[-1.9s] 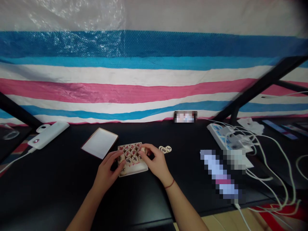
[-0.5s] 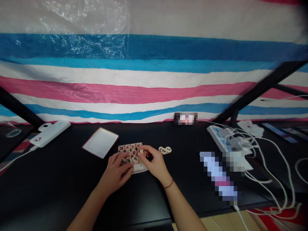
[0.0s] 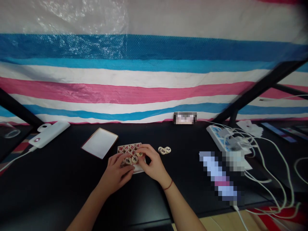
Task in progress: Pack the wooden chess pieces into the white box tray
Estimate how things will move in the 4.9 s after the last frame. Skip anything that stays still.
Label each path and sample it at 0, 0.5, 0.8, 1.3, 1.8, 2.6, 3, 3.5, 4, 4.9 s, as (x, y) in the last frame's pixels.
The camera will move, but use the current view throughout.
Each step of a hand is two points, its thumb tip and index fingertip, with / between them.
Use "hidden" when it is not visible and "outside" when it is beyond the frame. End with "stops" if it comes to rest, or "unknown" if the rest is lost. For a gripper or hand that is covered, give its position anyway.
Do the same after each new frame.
round wooden chess piece: (140, 154) (136, 164) (134, 167) hidden hidden hidden hidden hidden hidden hidden
pair of round wooden chess pieces: (163, 151) (163, 151) (163, 151) (163, 151) (161, 151) (142, 156) (140, 161) (143, 157) (145, 155) (146, 154)
left hand: (130, 169)/(134, 168) (122, 162)/(126, 160) (121, 161)/(125, 159) (122, 161)/(125, 159) (128, 168)/(133, 167) (131, 165)/(135, 155) (133, 165)/(136, 159) (128, 163)/(129, 161) (127, 163)/(130, 156) (134, 169)/(138, 170)
right hand: (140, 157)/(135, 153) (136, 167)/(133, 165) (134, 171)/(133, 168) (129, 175)/(129, 175) (160, 151)/(158, 143) (142, 159)/(140, 150) (136, 165)/(134, 157) (140, 159)/(138, 152) (142, 157)/(141, 151) (143, 155)/(142, 150)

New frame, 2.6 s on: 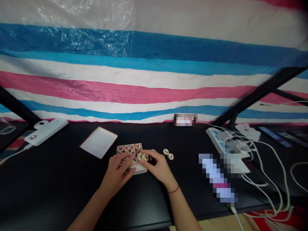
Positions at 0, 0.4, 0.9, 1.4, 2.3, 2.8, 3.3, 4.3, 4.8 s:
pair of round wooden chess pieces: (142, 157) (140, 162) (144, 158) (145, 156) (146, 155) (146, 155) (147, 156) (142, 164) (135, 168)
left hand: (131, 166)/(136, 156) (133, 166)/(136, 160) (128, 164)/(129, 161) (127, 163)/(130, 157) (134, 170)/(137, 171) (134, 169)/(136, 171) (133, 169)/(136, 170) (132, 172)/(134, 169) (131, 170)/(134, 168)
right hand: (142, 160)/(140, 151) (136, 167)/(134, 158) (140, 160)/(139, 153) (143, 158)/(141, 151) (143, 156)/(142, 150) (143, 157)/(142, 151) (143, 157)/(142, 152) (143, 168)/(140, 162) (137, 172)/(135, 172)

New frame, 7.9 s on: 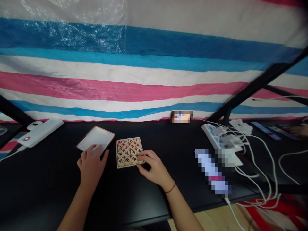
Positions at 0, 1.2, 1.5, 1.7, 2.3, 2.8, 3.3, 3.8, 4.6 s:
yellow box lid with white inside: (96, 141) (129, 152) (130, 144) (129, 138) stops
left hand: (105, 150)/(101, 144) (117, 158)/(116, 151) (119, 148)/(119, 140) (118, 140)/(120, 135) (118, 140)/(119, 134) (118, 140)/(120, 134) (118, 140)/(120, 134) (118, 140)/(119, 133) (110, 139)/(110, 141)
right hand: (140, 165)/(137, 162) (141, 151)/(140, 143) (140, 146)/(140, 138) (139, 138)/(139, 133) (139, 137)/(139, 133) (139, 138)/(139, 133) (139, 138)/(139, 133) (138, 137)/(138, 133) (145, 138)/(145, 140)

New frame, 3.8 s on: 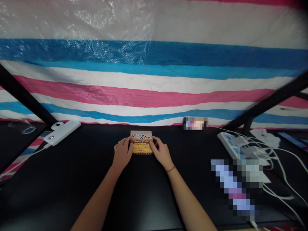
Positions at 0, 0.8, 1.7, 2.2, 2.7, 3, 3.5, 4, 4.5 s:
yellow box lid with white inside: (141, 142) (142, 143) (142, 143) (143, 143) (143, 143) (133, 137) (115, 138) (112, 146) (116, 147)
left hand: (131, 143)/(131, 137) (123, 142)/(122, 144) (124, 142)/(125, 142) (132, 144)/(135, 137) (144, 156)/(141, 140) (134, 145)/(129, 132) (126, 142)/(128, 137) (124, 146)/(123, 148) (128, 147)/(128, 143)
right hand: (151, 142)/(151, 138) (158, 144)/(157, 146) (157, 143)/(156, 146) (152, 142)/(152, 147) (154, 143)/(151, 140) (155, 142)/(151, 140) (156, 142)/(153, 142) (154, 144)/(151, 143) (152, 143)/(149, 142)

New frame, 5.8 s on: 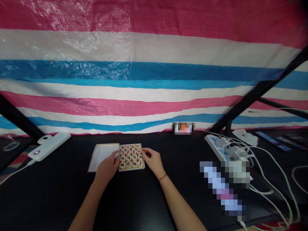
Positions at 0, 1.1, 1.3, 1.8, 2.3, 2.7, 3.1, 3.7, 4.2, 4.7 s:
white box tray of chess pieces: (131, 157) (129, 160) (129, 162) (129, 166) stops
round wooden chess piece with red character: hidden hidden hidden hidden hidden hidden hidden (129, 158) (139, 154) (140, 154)
left hand: (119, 156)/(119, 152) (109, 154)/(108, 153) (113, 152)/(113, 147) (119, 155)/(120, 152) (111, 152)/(112, 150) (119, 156)/(119, 153) (119, 156)/(119, 155) (127, 157)/(127, 158) (119, 157)/(119, 155) (120, 157)/(117, 155)
right hand: (143, 152)/(140, 150) (141, 154)/(137, 153) (141, 156)/(137, 156) (140, 160)/(137, 160) (140, 159)/(137, 159) (140, 160)/(137, 159) (140, 160)/(137, 159) (136, 161)/(133, 150) (139, 156)/(137, 149) (139, 156)/(137, 149)

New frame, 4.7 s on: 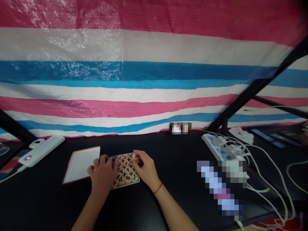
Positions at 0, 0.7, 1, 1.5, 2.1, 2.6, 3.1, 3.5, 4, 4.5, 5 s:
round wooden chess piece with red character: (135, 157) (134, 157) (133, 158) (133, 158) (133, 158) (127, 162) (143, 150) (151, 149) (148, 150) stops
left hand: (116, 159)/(113, 158) (114, 159)/(114, 158) (114, 159)/(115, 158) (114, 160)/(113, 159) (114, 159)/(115, 159) (122, 158)/(122, 157) (120, 158)/(123, 155) (111, 155)/(115, 153) (113, 157)/(117, 155) stops
right hand: (134, 159)/(133, 152) (133, 161)/(131, 153) (133, 161)/(131, 154) (132, 162)/(130, 154) (133, 161)/(131, 154) (127, 166)/(124, 158) (144, 152)/(142, 145) (149, 151)/(150, 146) (148, 153)/(147, 147) (149, 152)/(148, 152) (149, 152)/(148, 152)

